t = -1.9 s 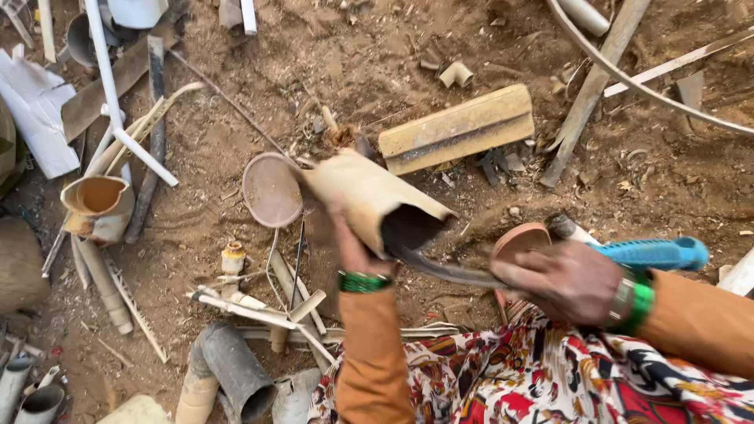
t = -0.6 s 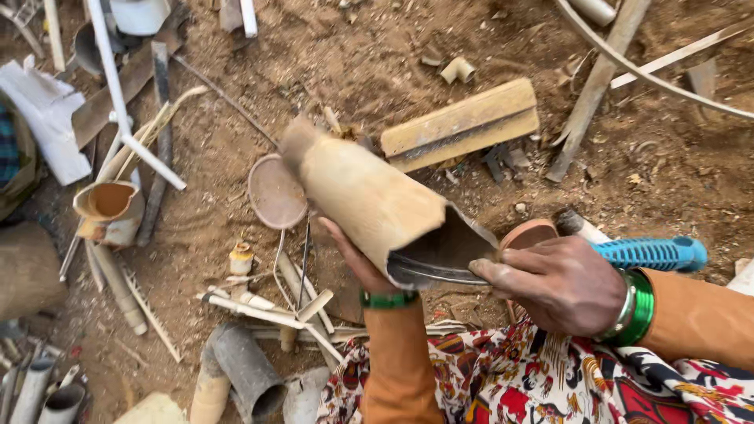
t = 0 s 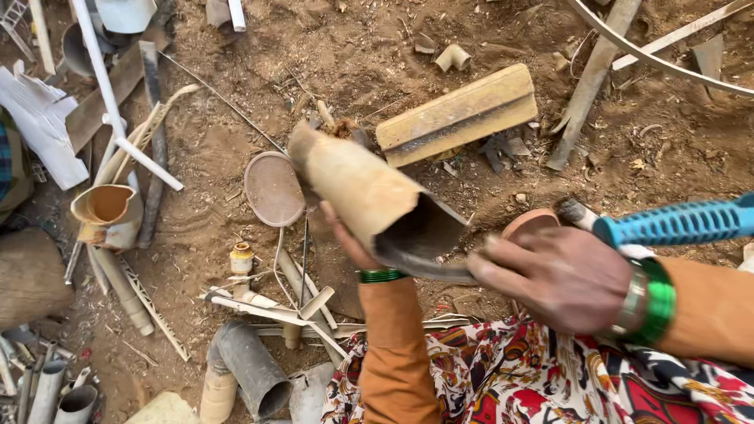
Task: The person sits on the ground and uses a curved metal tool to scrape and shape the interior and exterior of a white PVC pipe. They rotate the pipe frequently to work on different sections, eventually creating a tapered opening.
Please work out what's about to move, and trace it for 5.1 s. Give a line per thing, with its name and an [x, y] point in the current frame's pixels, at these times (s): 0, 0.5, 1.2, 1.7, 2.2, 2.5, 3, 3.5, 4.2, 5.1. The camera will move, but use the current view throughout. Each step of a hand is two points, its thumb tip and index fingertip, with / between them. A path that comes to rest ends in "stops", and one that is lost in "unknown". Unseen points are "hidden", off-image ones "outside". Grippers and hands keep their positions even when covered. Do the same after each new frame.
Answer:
broken beige PVC pipe section: [371, 198] [364, 197] [379, 195] [387, 200] [357, 201] [368, 200] [340, 196] [319, 196] [363, 205] [344, 209]
curved sickle with blue handle: [518, 269] [506, 273] [492, 243] [490, 246] [503, 245] [500, 227] [517, 233] [530, 222] [509, 242] [513, 224]
left hand: [317, 212]/[339, 167] [326, 218]/[346, 169] [333, 217]/[348, 177] [339, 214]/[355, 180] [312, 206]/[335, 170] [329, 216]/[340, 175] [303, 217]/[325, 171] [284, 216]/[312, 169] [321, 219]/[349, 175] [310, 225]/[334, 177]
right hand: [521, 283]/[479, 257] [533, 291]/[466, 260] [505, 265]/[450, 229] [516, 271]/[466, 232] [544, 272]/[495, 229] [531, 249]/[486, 218] [552, 246]/[523, 224] [566, 238]/[545, 214] [528, 255]/[499, 227] [547, 235]/[515, 212]

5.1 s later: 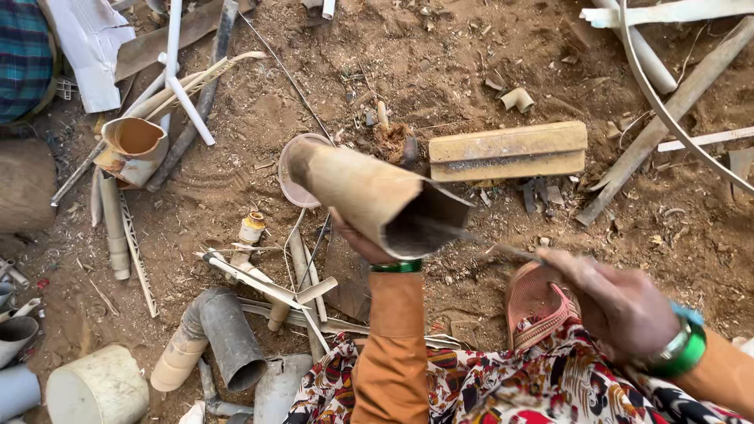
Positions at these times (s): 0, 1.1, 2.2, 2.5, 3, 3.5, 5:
broken beige PVC pipe section: [375, 198] [418, 196] [418, 193] [419, 192] [416, 191] [404, 185] [398, 184]
curved sickle with blue handle: [536, 259] [510, 267] [494, 269] [492, 257] [506, 260] [520, 255] [537, 265]
left hand: [340, 202]/[371, 165] [372, 199]/[402, 167] [373, 194]/[401, 161] [372, 194]/[401, 160] [372, 193]/[401, 162] [362, 187]/[390, 155] [361, 191]/[390, 164]
right hand: [564, 279]/[544, 248] [530, 276]/[502, 243] [508, 280]/[485, 240] [509, 273]/[485, 242] [528, 274]/[508, 244] [541, 273]/[527, 247] [554, 288]/[542, 263]

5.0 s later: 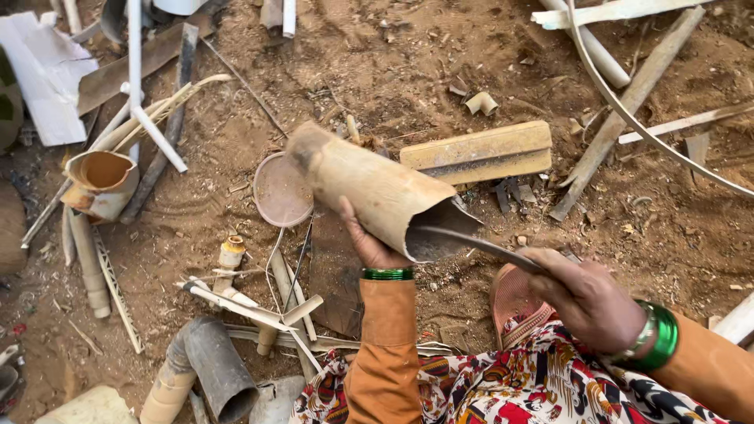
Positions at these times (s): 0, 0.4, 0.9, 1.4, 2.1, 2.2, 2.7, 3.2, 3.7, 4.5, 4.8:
broken beige PVC pipe section: [377, 192] [362, 194] [353, 192] [346, 196] [396, 193] [400, 193] [406, 189] [344, 109] [386, 158] [371, 201] [369, 204]
curved sickle with blue handle: [518, 259] [538, 245] [545, 248] [571, 247] [516, 246] [504, 271] [499, 253] [692, 157] [664, 173] [551, 260] [555, 256]
left hand: [340, 203]/[369, 173] [328, 205]/[357, 167] [322, 205]/[351, 164] [318, 209]/[341, 172] [355, 202]/[379, 168] [356, 200]/[379, 166] [364, 199]/[380, 168] [383, 163]/[320, 121] [407, 194]/[363, 161] [327, 220]/[348, 181] [326, 218]/[350, 175]
right hand: [538, 280]/[522, 256] [550, 263]/[541, 240] [568, 273]/[551, 258] [599, 273]/[584, 265] [493, 272]/[477, 233] [482, 278]/[458, 241] [496, 270]/[472, 229] [701, 193]/[699, 185] [667, 196]/[663, 177] [538, 267]/[527, 247] [578, 262]/[567, 247]

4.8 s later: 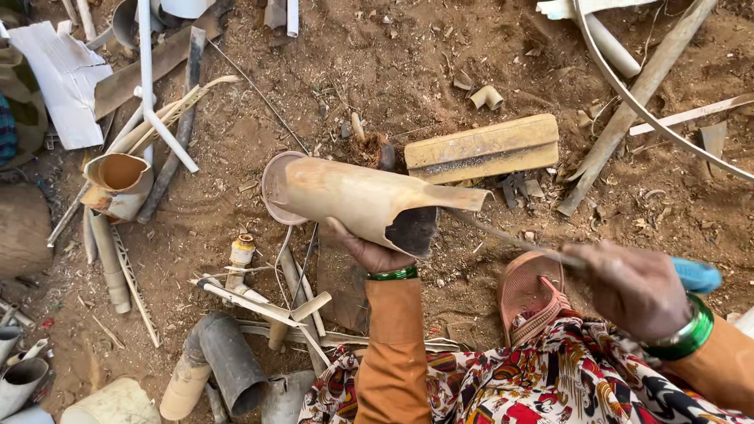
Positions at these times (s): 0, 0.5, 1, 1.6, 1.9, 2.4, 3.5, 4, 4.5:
broken beige PVC pipe section: [371, 203] [377, 201] [390, 207] [365, 209] [355, 204] [373, 185] [376, 186] hidden hidden
curved sickle with blue handle: [560, 257] [541, 269] [526, 261] [563, 240] [699, 190] [622, 216] outside stops
left hand: [328, 216]/[352, 173] [334, 214]/[361, 174] [341, 215]/[371, 173] [334, 221]/[358, 188] [390, 210]/[339, 188] [433, 180]/[365, 150] [396, 172]/[329, 142] [453, 197]/[403, 133] [359, 221]/[345, 167]
right hand: [583, 262]/[572, 248] [557, 278]/[544, 261] [530, 267]/[512, 249] [579, 271]/[569, 262] [710, 230]/[711, 226] [625, 240]/[629, 228] [503, 308]/[549, 185] unknown

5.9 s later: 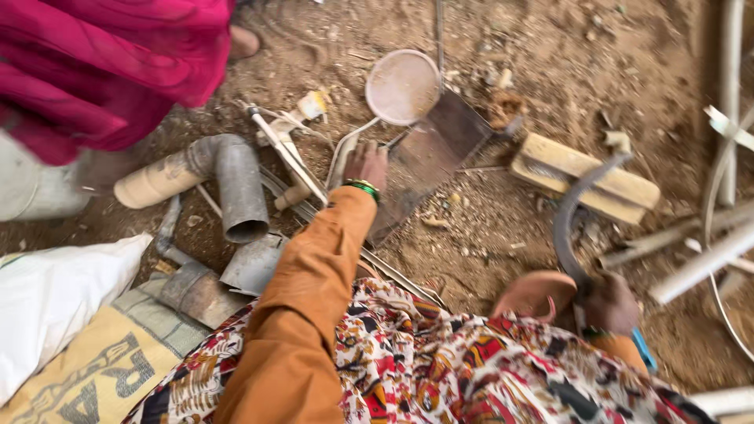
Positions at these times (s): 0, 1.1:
curved sickle with blue handle: [570, 261] [722, 121]
round pale pink plastic lid: [403, 87] [388, 110]
left hand: [381, 170]/[379, 155] [402, 156]/[403, 146]
right hand: [590, 275]/[600, 270] [683, 188]/[679, 201]

